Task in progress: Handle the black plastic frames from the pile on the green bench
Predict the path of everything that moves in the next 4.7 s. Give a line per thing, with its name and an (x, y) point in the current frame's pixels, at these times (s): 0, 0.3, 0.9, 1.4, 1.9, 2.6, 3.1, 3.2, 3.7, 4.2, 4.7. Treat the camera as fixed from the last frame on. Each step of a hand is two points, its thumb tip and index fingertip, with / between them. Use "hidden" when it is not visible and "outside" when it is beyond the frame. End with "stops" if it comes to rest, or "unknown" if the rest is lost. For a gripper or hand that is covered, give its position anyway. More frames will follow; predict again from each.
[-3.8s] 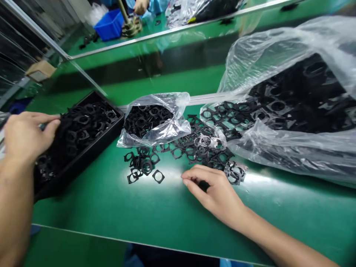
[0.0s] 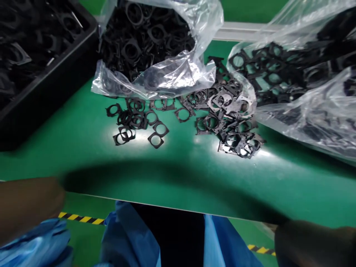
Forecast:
black plastic frame with round hole: hidden hidden hidden (187, 135) (184, 144) (185, 142) (185, 143) (185, 143) (185, 138) (187, 142) (187, 144)
black plastic frame with round hole: hidden hidden (198, 141) (194, 136) (193, 137) (188, 144) (188, 144) (187, 144) (188, 140) (189, 145) (189, 147)

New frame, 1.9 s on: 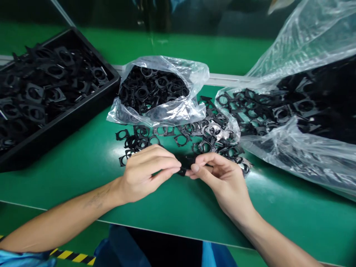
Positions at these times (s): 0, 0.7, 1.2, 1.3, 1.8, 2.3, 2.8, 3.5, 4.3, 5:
black plastic frame with round hole: (189, 163) (185, 170) (185, 170) (185, 170) (185, 166) (186, 170) (186, 172) (185, 173) (186, 173) (188, 170)
left hand: (179, 166)/(182, 168) (178, 162)/(180, 164) (177, 163)/(180, 165) (176, 164)/(181, 167) (181, 164)/(177, 161) (179, 163)/(179, 165) (179, 166)/(179, 164) (181, 168)/(178, 166) (178, 166)/(179, 168) (177, 162)/(189, 162)
right hand: (189, 164)/(195, 165) (183, 175)/(185, 170) (183, 175)/(184, 170) (182, 175)/(185, 169) (189, 168)/(191, 174) (190, 170)/(192, 178) (191, 171)/(191, 178) (191, 170)/(193, 177) (192, 172)/(191, 177) (199, 166)/(193, 163)

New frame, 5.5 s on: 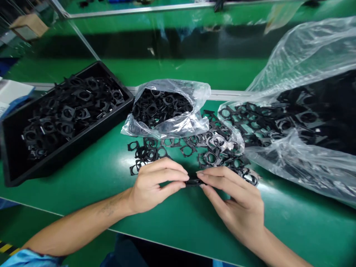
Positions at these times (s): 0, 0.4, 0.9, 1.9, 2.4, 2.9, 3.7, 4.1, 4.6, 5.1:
black plastic frame with round hole: (193, 181) (195, 183) (191, 181) (195, 185) (193, 188) (192, 190) (194, 179) (193, 178) (195, 185) (199, 189)
black plastic frame with round hole: (194, 182) (196, 184) (194, 183) (196, 187) (194, 189) (192, 191) (195, 179) (194, 179) (197, 186) (201, 190)
left hand: (185, 179)/(189, 179) (186, 184)/(192, 186) (185, 177)/(189, 177) (185, 184)/(190, 186) (190, 189)/(192, 189) (189, 189)/(192, 191) (187, 180)/(188, 177) (187, 178)/(189, 181) (190, 183)/(185, 193) (192, 185)/(186, 190)
right hand: (204, 180)/(196, 180) (202, 180)/(196, 181) (198, 184)/(193, 183) (201, 182)/(199, 185) (199, 187)/(193, 195) (196, 186)/(192, 192) (198, 179)/(207, 183) (196, 178)/(195, 189) (202, 189)/(196, 203) (209, 196)/(199, 200)

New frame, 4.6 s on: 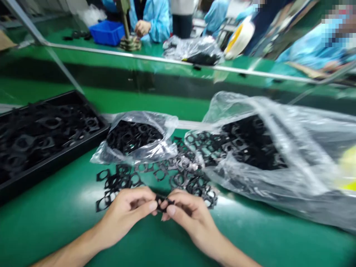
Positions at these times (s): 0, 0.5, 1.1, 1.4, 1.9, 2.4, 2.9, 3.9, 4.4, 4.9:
black plastic frame with round hole: (162, 203) (166, 207) (166, 206) (167, 206) (170, 211) (167, 209) (169, 214) (165, 199) stops
black plastic frame with round hole: (164, 204) (168, 208) (167, 207) (168, 207) (171, 211) (169, 210) (171, 215) (166, 199) stops
left hand: (159, 202)/(155, 214) (161, 205)/(156, 211) (159, 201)/(155, 211) (161, 207)/(158, 213) (160, 210)/(161, 217) (161, 209)/(158, 217) (161, 209)/(158, 216) (158, 198)/(158, 207) (158, 201)/(155, 209) (157, 204)/(156, 205)
right hand: (165, 206)/(163, 221) (170, 210)/(166, 217) (162, 232)/(165, 211) (157, 226)/(167, 212) (162, 218)/(169, 214) (158, 226)/(168, 218) (154, 227)/(166, 219) (158, 203)/(162, 206) (157, 203)/(164, 216) (157, 202)/(163, 219)

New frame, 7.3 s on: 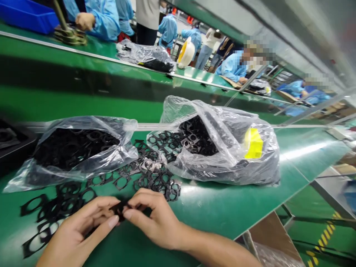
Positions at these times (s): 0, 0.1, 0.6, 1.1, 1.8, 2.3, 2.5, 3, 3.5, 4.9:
black plastic frame with round hole: (122, 210) (121, 207) (119, 200) (118, 201) (117, 201) (115, 204) (115, 204) (115, 204) (116, 204) (113, 213)
black plastic frame with round hole: (123, 211) (122, 207) (120, 200) (120, 201) (119, 201) (117, 204) (117, 204) (117, 204) (118, 204) (114, 215)
left hand: (119, 213)/(115, 202) (117, 207)/(115, 202) (115, 203)/(115, 202) (116, 202)/(117, 206) (115, 202)/(109, 210) (115, 202)/(111, 213) (114, 205)/(110, 216) (116, 206)/(105, 217) (114, 209)/(115, 203) (115, 215)/(112, 214)
right hand: (119, 215)/(123, 217) (116, 219)/(119, 213) (121, 203)/(118, 208) (119, 203)/(115, 213) (118, 197)/(119, 209) (116, 200)/(118, 212) (120, 196)/(116, 210) (118, 198)/(116, 211) (118, 197)/(118, 213) (109, 214)/(114, 217)

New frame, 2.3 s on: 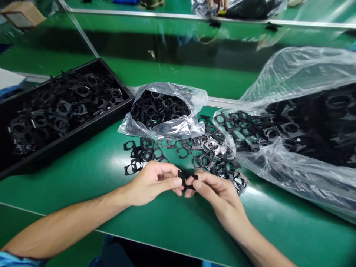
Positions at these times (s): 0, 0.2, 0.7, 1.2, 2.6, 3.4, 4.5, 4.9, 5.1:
black plastic frame with round hole: (187, 180) (188, 181) (187, 181) (187, 180) (183, 187) (185, 181) (183, 180) (185, 185) (185, 185)
black plastic frame with round hole: (189, 181) (189, 182) (188, 181) (188, 181) (185, 189) (187, 182) (185, 181) (186, 186) (186, 187)
left hand: (188, 179)/(180, 186) (190, 183)/(180, 188) (188, 183)/(176, 187) (184, 184)/(184, 178) (184, 189)/(180, 187) (184, 179)/(182, 177) (186, 183)/(182, 177) (183, 182)/(185, 178) (181, 181)/(185, 181)
right hand: (191, 178)/(188, 189) (195, 177)/(187, 186) (193, 177)/(186, 187) (192, 176)/(187, 190) (184, 189)/(184, 192) (186, 187)/(189, 181) (186, 191)/(180, 192) (183, 187)/(185, 193) (184, 189)/(186, 193)

